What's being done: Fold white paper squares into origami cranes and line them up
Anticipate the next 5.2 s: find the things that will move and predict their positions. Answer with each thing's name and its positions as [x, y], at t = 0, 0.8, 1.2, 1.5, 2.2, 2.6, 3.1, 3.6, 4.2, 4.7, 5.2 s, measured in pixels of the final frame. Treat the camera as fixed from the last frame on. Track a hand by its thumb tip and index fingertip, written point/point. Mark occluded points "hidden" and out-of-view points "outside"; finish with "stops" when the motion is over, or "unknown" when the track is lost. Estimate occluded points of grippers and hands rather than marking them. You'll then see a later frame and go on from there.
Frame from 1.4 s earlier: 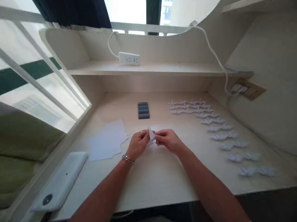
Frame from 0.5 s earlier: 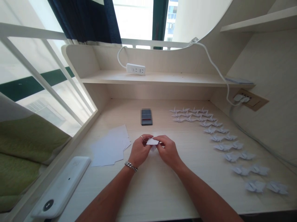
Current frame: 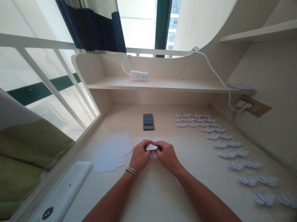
left hand: [150, 149]/[153, 143] [154, 147]/[155, 144] [156, 146]/[158, 145] [156, 149]/[161, 146] [156, 150]/[157, 143] [158, 148]/[157, 144] [161, 153]/[158, 143] [162, 159]/[159, 142] [158, 150]/[158, 143] [159, 147]/[158, 146] [162, 149]/[161, 152]
right hand: [157, 149]/[151, 144] [156, 150]/[153, 145] [158, 148]/[155, 146] [156, 152]/[155, 148] [156, 147]/[155, 146] [156, 146]/[156, 146] [158, 145]/[157, 145] [159, 145]/[159, 144] [157, 147]/[157, 145] [157, 147]/[157, 146] [157, 147]/[155, 146]

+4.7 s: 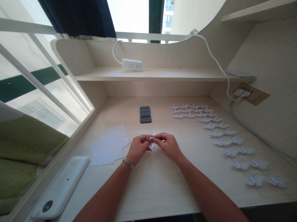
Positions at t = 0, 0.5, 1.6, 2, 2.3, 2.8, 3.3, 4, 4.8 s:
left hand: [155, 139]/[154, 138] [158, 141]/[157, 144] [157, 140]/[156, 143] [155, 141]/[153, 139] [154, 142]/[153, 139] [154, 137]/[153, 141] [155, 139]/[152, 137] [152, 137]/[154, 135] [154, 139]/[153, 139]

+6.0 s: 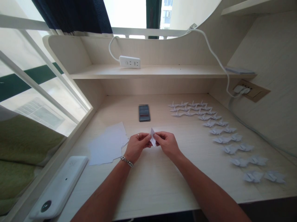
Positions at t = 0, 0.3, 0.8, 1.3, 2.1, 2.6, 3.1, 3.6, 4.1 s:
left hand: [152, 136]/[152, 137] [152, 136]/[151, 137] [153, 139]/[152, 134] [155, 139]/[152, 132] [157, 139]/[151, 132] [154, 137]/[152, 132] [155, 139]/[152, 134] stops
right hand: [153, 135]/[151, 136] [153, 135]/[151, 136] [154, 134]/[152, 134] [155, 133]/[153, 133] [157, 131]/[155, 130] [157, 132]/[155, 131] [153, 137]/[152, 135] [153, 138]/[152, 138] [154, 135]/[154, 135]

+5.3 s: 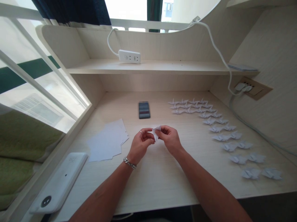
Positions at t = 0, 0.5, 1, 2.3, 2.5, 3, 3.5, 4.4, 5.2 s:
partly folded white origami paper: [156, 133] [154, 135] [154, 141] [151, 141] [153, 137] [153, 139] [152, 136] [152, 137] [153, 139]
left hand: [155, 140]/[153, 130] [153, 136]/[152, 134] [155, 139]/[153, 138] [151, 133]/[149, 137] [152, 135]/[151, 136] [152, 138]/[152, 136] [154, 138]/[151, 131] [152, 136]/[152, 136] [151, 137]/[150, 135]
right hand: [155, 131]/[155, 131] [152, 136]/[152, 136] [151, 143]/[152, 143] [150, 141]/[149, 144] [151, 137]/[150, 138] [154, 137]/[153, 135] [153, 135]/[154, 133] [152, 135]/[153, 136] [152, 137]/[151, 140]

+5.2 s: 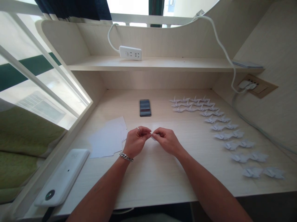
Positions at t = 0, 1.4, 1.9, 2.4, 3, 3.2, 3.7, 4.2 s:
partly folded white origami paper: [154, 136] [153, 135] [152, 134] [151, 134] [151, 129] stops
left hand: [152, 134]/[150, 132] [150, 130]/[149, 126] [154, 135]/[150, 128] [148, 129]/[147, 126] [153, 133]/[149, 125] [153, 133]/[150, 126] [153, 132]/[150, 126] [153, 132]/[150, 131]
right hand: [153, 134]/[152, 137] [149, 137]/[151, 137] [150, 137]/[152, 137] [149, 138]/[150, 135] [155, 129]/[154, 124] [155, 129]/[154, 124] [154, 130]/[155, 130] [153, 132]/[152, 130]

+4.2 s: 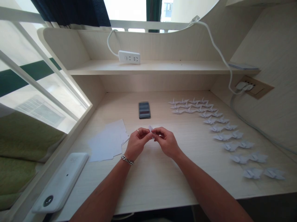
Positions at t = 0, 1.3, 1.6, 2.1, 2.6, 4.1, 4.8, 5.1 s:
partly folded white origami paper: [152, 131] [151, 132] [151, 131] [151, 131] [152, 133] [153, 139] [152, 137] [151, 138]

